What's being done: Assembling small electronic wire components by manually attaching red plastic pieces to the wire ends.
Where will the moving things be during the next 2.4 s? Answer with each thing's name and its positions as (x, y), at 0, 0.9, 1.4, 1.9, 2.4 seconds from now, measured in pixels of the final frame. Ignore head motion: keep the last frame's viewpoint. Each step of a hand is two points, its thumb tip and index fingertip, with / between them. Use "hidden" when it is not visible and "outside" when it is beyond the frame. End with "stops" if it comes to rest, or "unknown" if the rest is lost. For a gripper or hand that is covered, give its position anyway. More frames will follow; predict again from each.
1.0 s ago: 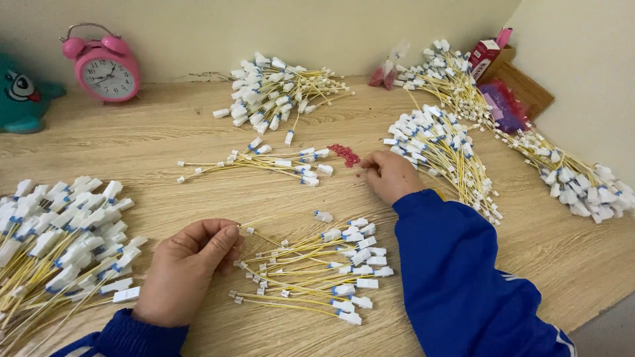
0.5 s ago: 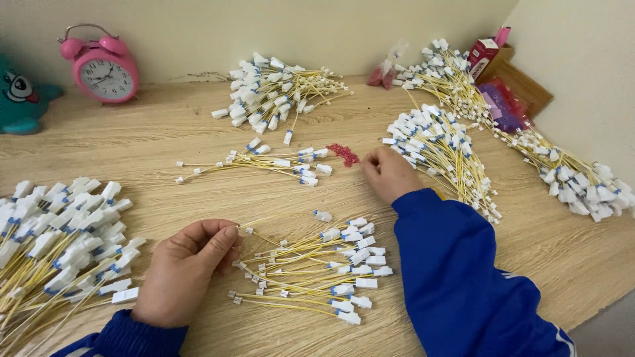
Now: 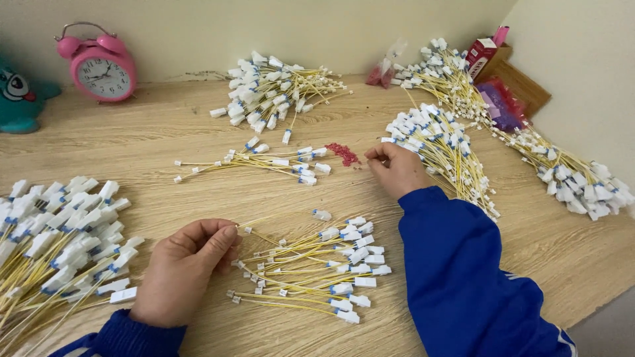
yellow wire with white connectors: (279, 213) (280, 214) (260, 236) (256, 237) (244, 229)
tiny red plastic piece: hidden (358, 164) (265, 207) (244, 224) (235, 228)
right hand: (371, 161)/(368, 157) (363, 162)/(363, 163) (263, 216)/(265, 202) (245, 226)/(247, 221) (237, 230)/(237, 225)

